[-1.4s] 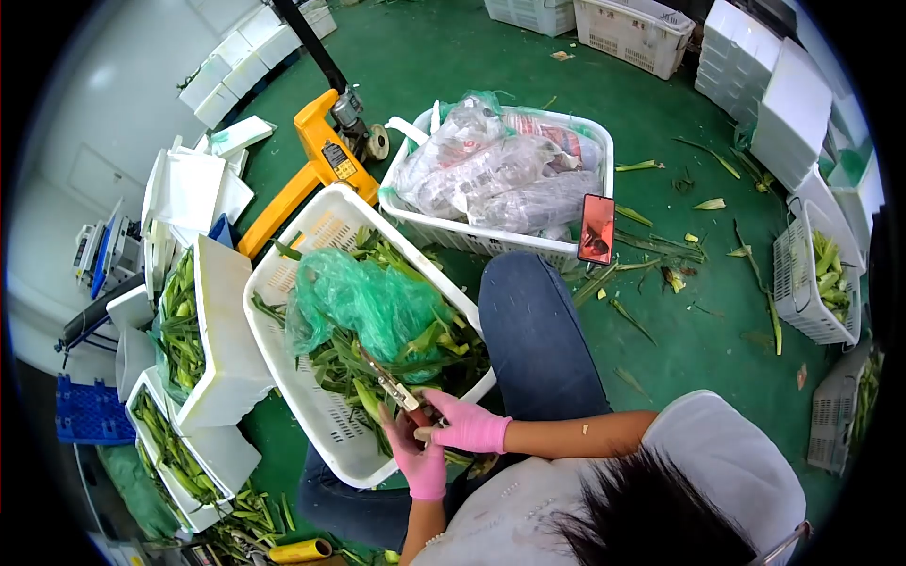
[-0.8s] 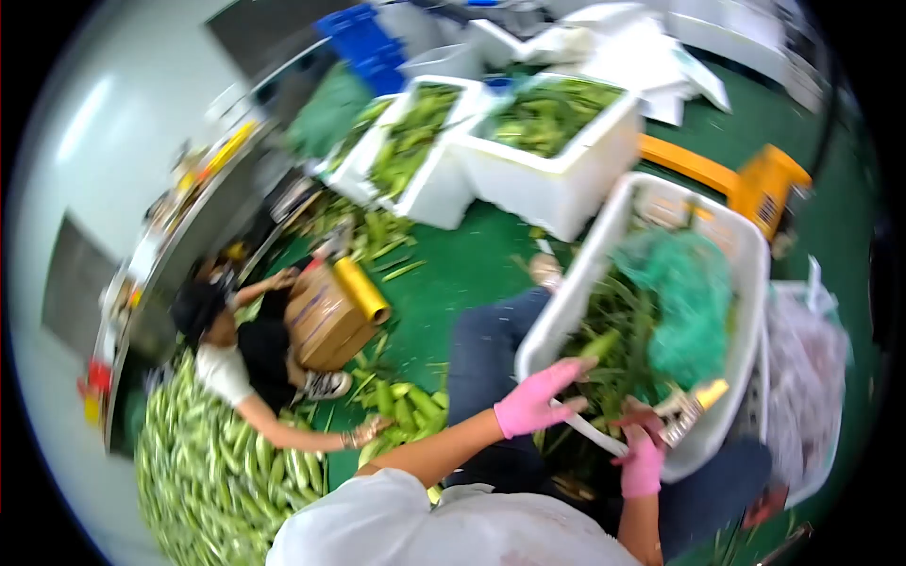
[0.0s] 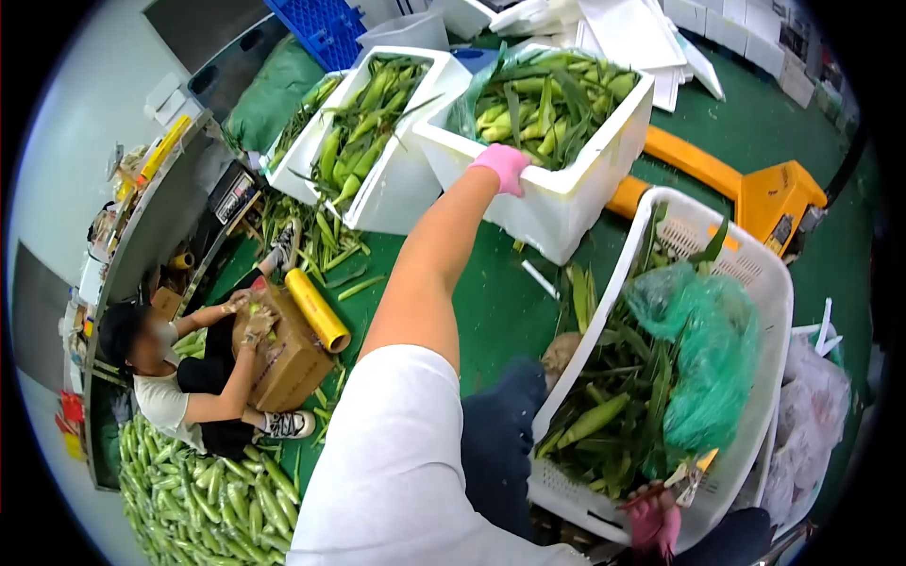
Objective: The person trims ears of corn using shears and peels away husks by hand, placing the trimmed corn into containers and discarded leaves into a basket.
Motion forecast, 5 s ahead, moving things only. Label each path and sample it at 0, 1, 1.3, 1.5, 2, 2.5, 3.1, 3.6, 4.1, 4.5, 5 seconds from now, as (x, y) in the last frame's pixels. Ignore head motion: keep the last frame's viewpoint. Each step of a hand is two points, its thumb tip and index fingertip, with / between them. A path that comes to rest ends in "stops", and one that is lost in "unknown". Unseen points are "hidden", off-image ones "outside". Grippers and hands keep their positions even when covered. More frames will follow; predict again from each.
red-handled pruning shears: (682, 481) (671, 475) (686, 482) (685, 500) (694, 542) (718, 536) (703, 507) (716, 541) (699, 515) (721, 512) (689, 534)
white foam box of corn with green liner: (545, 139) (438, 332) (452, 307) stops
ear of green corn: hidden (423, 334) (423, 334) (449, 325) hidden outside (765, 546) (757, 555) (720, 518) (739, 515) (718, 540)
left hand: (518, 196)/(521, 174) (399, 458)/(402, 450) (425, 320)/(435, 304) (432, 331)/(432, 301) (667, 558)/(685, 486) (700, 542)/(701, 509) (710, 529)/(698, 486) (703, 513)/(698, 509) (661, 470)/(664, 455) (681, 488)/(671, 464) (657, 542)/(662, 503)
right hand: (664, 497)/(656, 483) (658, 488)/(652, 474) (660, 499)/(671, 470) (667, 511)/(673, 486) (663, 562)/(691, 522) (697, 564)/(725, 514) (689, 530)/(696, 506) outside/(708, 530) (679, 535)/(692, 507) (704, 522)/(736, 494) (673, 555)/(684, 524)

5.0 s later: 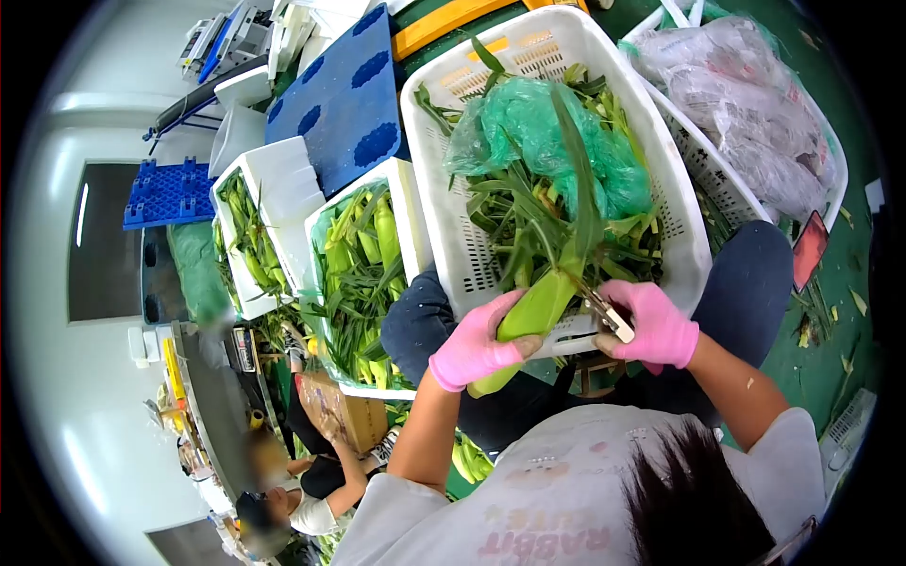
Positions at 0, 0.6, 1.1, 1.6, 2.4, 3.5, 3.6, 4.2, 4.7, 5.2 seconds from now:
red-handled pruning shears: (609, 314) (595, 314) (580, 359) (593, 336) (613, 265) (583, 322) (601, 300) (577, 299) (597, 340) (590, 284)
ear of green corn: (527, 325) (402, 398) hidden hidden hidden hidden hidden hidden hidden hidden
ear of green corn: (386, 231) (386, 231) (386, 231) (370, 223) (533, 271) (511, 283) (506, 282) (502, 276) (482, 336) (420, 388)
left hand: (537, 348)/(539, 305) (406, 403)/(455, 370) (381, 425)/(373, 424) (388, 242)/(378, 240) (525, 328)/(540, 285) (499, 290)/(503, 265) (477, 289)/(509, 264) (509, 323)/(480, 278) (467, 358)/(514, 324) (397, 406)/(454, 378)
right hand: (600, 347)/(596, 307) (581, 345)/(576, 331) (582, 386)/(564, 361) (585, 366)/(576, 335) (618, 290)/(601, 242) (572, 344)/(572, 297) (580, 338)/(577, 289) (564, 344)/(562, 274) (590, 381)/(569, 351) (581, 309)/(573, 301)

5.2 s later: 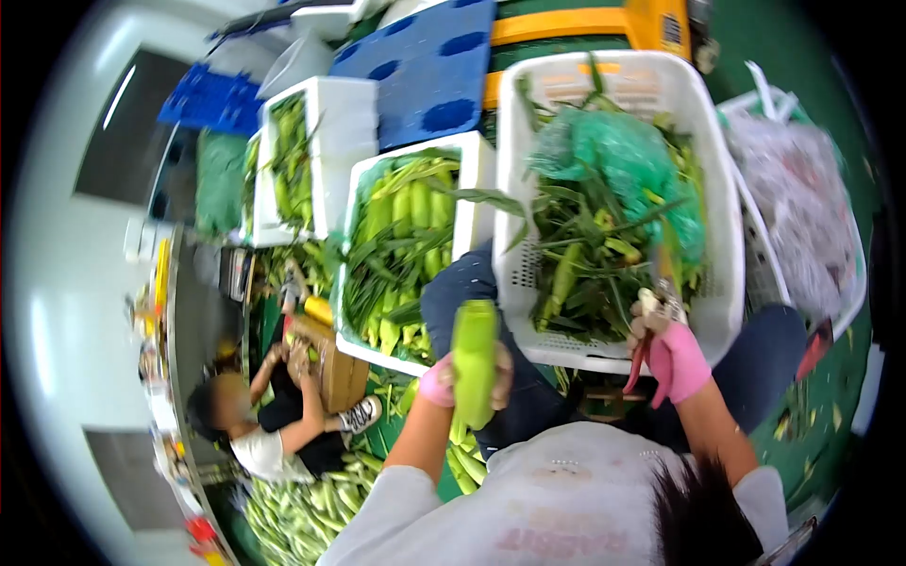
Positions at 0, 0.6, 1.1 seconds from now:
red-handled pruning shears: (658, 308) (611, 380) (630, 350)
left hand: (444, 376)/(503, 362) (363, 337)/(359, 331) (433, 179)/(420, 178)
right hand: (646, 328)/(637, 320) (608, 396)/(588, 385) (625, 375)/(606, 367)

